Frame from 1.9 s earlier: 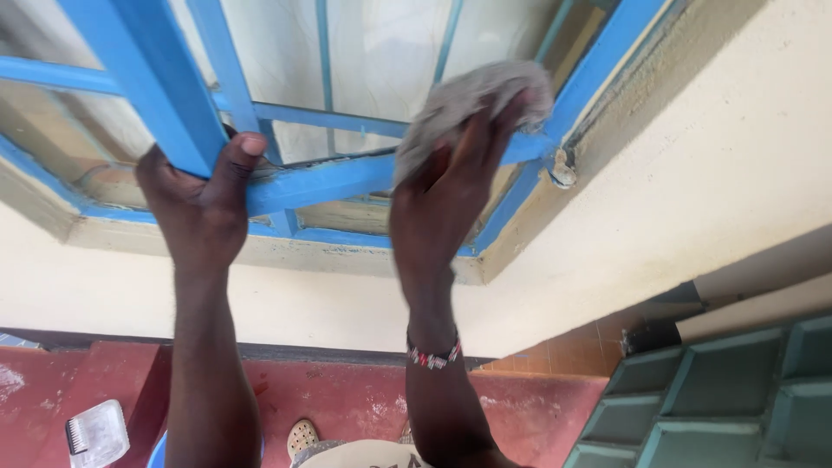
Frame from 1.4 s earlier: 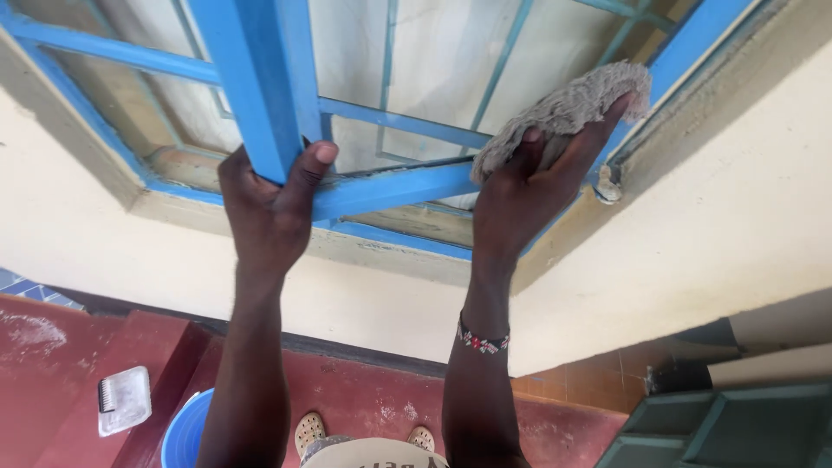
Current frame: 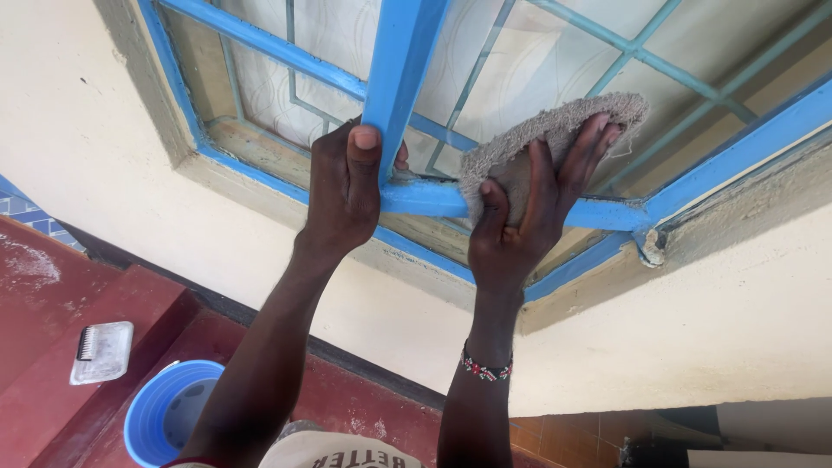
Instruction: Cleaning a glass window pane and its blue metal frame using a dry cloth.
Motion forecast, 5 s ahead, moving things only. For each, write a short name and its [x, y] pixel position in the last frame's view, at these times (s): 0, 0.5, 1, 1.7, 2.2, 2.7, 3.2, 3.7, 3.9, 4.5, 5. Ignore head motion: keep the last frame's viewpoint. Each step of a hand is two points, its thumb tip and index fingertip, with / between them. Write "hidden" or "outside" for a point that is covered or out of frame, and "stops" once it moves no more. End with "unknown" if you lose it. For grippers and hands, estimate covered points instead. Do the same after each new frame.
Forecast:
grey-beige cleaning cloth: [539, 149] [620, 122] [542, 129] [461, 108] [471, 119] outside outside outside outside [771, 17] [773, 87]
left hand: [358, 140]/[397, 163] [376, 142]/[398, 173] [382, 141]/[391, 172] [363, 129]/[378, 151] [410, 78]/[408, 115] [419, 87]/[410, 124] [413, 74]/[403, 106] [400, 75]/[394, 107] [397, 75]/[392, 103] [391, 72]/[386, 98] [400, 65]/[389, 99]
right hand: [492, 179]/[527, 139] [541, 166]/[605, 110] [479, 171]/[575, 125] [441, 161]/[413, 115] [442, 183]/[417, 132] outside outside [596, 19]/outside [617, 29]/outside [720, 51]/outside [693, 140]/[807, 63]

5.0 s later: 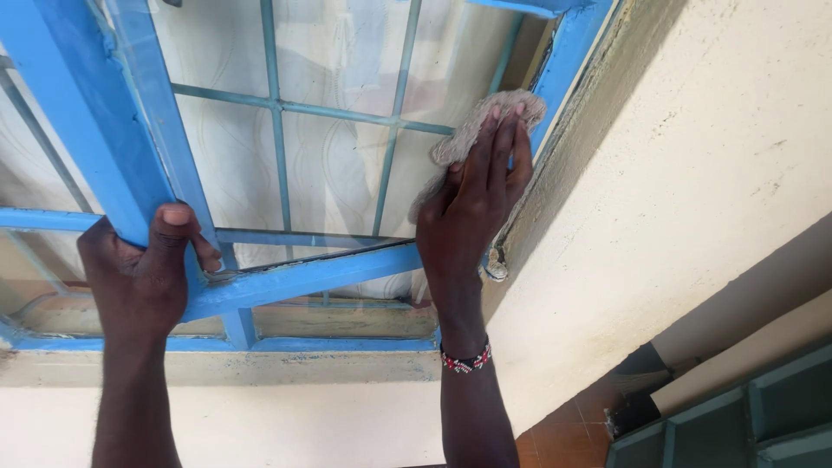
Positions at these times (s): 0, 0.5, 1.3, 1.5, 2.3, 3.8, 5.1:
grey-beige cleaning cloth: [487, 133] [483, 144] [384, 185] [313, 129] [479, 93] [358, 120] [322, 90]
left hand: [180, 205]/[195, 231] [192, 207]/[204, 225] [197, 196]/[212, 223] [200, 193]/[213, 218] [192, 199]/[220, 224] [208, 198]/[235, 217] [205, 196]/[231, 224]
right hand: [464, 179]/[493, 115] [465, 187]/[487, 127] [341, 202]/[385, 160] [296, 172]/[313, 109] [436, 131]/[453, 73] [327, 149]/[329, 93] [241, 135]/[335, 49]

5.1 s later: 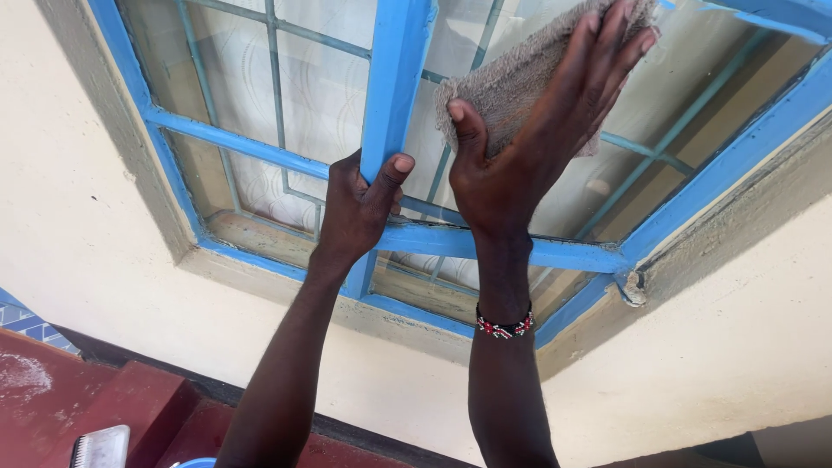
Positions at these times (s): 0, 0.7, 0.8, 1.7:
grey-beige cleaning cloth: [539, 85] [501, 95] [534, 81] [559, 80]
right hand: [451, 112]/[568, 51] [446, 103]/[543, 45] [474, 85]/[560, 46] [561, 89]/[595, 44]

